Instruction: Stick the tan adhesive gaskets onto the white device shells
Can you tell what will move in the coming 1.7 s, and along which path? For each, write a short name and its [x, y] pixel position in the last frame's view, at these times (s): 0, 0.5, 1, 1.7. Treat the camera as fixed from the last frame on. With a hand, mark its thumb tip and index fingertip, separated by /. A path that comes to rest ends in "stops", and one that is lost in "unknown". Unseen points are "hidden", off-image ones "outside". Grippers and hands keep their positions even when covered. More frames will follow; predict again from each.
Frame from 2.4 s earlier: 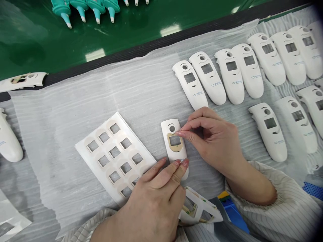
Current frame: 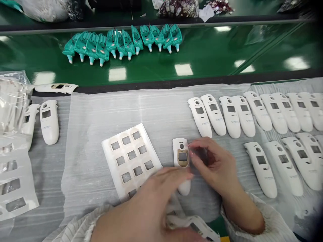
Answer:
left hand: [202, 238]/[194, 173] [176, 149]/[176, 154] [177, 147]/[176, 155] [173, 146]/[172, 152]
right hand: [191, 152]/[190, 148] [191, 169]/[188, 155] [187, 169]/[187, 152] [186, 170]/[180, 153]

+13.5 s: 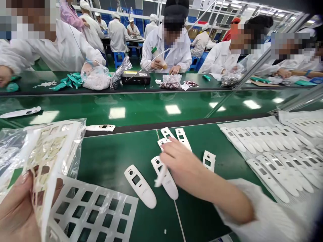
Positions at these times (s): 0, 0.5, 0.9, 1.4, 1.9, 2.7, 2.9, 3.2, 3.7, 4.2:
white device shell: [161, 175] [202, 195] [205, 197] stops
white device shell: [164, 144] [164, 144] [164, 144] [170, 153] [178, 174] stops
white device shell: [168, 134] [168, 134] [168, 134] [168, 134] [168, 134] [184, 156] [185, 168] stops
white device shell: [183, 139] [183, 139] [183, 139] [183, 139] [183, 139] [183, 139] [183, 139] [186, 142] [196, 169] [201, 161]
white device shell: [208, 162] [208, 162] [208, 162] [208, 162] [208, 162] [208, 162] [208, 162] [208, 162] [208, 162] [216, 169]
right hand: [172, 163]/[161, 169] [199, 188]/[185, 180] [191, 169]/[188, 153] [176, 165]/[176, 168] [182, 173]/[187, 187] [188, 166]/[185, 152] [192, 177]/[188, 166] [190, 155]/[187, 145] [196, 169]/[196, 157] [212, 175]/[211, 168]

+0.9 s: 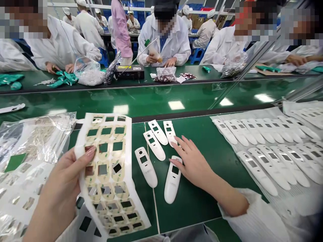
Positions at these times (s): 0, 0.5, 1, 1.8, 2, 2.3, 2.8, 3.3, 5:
sheet of tan adhesive gaskets: hidden [123, 175] [121, 176] [124, 174] [125, 174] [125, 176] [126, 177] [128, 178] [166, 186]
white device shell: [154, 145] [154, 145] [155, 163] [151, 163] stops
white device shell: [158, 132] [158, 132] [158, 132] [166, 148] [166, 159] stops
white device shell: [170, 133] [170, 133] [170, 133] [170, 133] [170, 133] [170, 134] [175, 160] [176, 151] [176, 151]
white device shell: [185, 156] [185, 156] [185, 156] [185, 156] [185, 156] [185, 156] [185, 156] [194, 159] [186, 161]
right hand: [172, 160]/[171, 144] [158, 156]/[159, 159] [162, 163]/[166, 176] [169, 157]/[168, 143] [171, 167]/[170, 157] [174, 146]/[172, 137] [176, 160]/[178, 148] [194, 165]/[195, 159] [182, 189]/[185, 160]

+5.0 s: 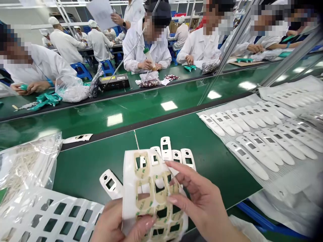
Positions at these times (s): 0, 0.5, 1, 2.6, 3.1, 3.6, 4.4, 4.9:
sheet of tan adhesive gaskets: [153, 195] [163, 204] [170, 211] hidden hidden [164, 191] [154, 187] [138, 184]
empty white backing sheet with square holes: [63, 218] [63, 218] [51, 229] [65, 200] stops
white device shell with tan gasket: [78, 138] [78, 138] [78, 138] [86, 136] [76, 136] [62, 132] stops

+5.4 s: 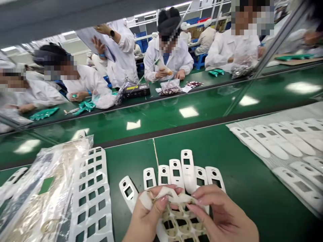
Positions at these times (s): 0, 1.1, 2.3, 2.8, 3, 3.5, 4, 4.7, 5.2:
sheet of tan adhesive gaskets: [178, 216] [193, 227] [253, 240] outside stops
tan adhesive gasket: hidden [241, 230] [220, 182] [219, 181] stops
left hand: [171, 196]/[175, 190] [184, 199]/[188, 202] [230, 226]/[236, 233] [231, 231]/[235, 232] [231, 234]/[235, 234] [231, 232]/[236, 233] [230, 231]/[236, 233] [230, 230]/[237, 233] [232, 231]/[236, 233]
right hand: [195, 203]/[201, 204] [252, 229]/[258, 236] [222, 174]/[236, 184] [220, 175]/[236, 185] [219, 175]/[235, 184] [219, 176]/[234, 185] [219, 176]/[234, 185] [217, 175]/[232, 186] [216, 174]/[225, 179]

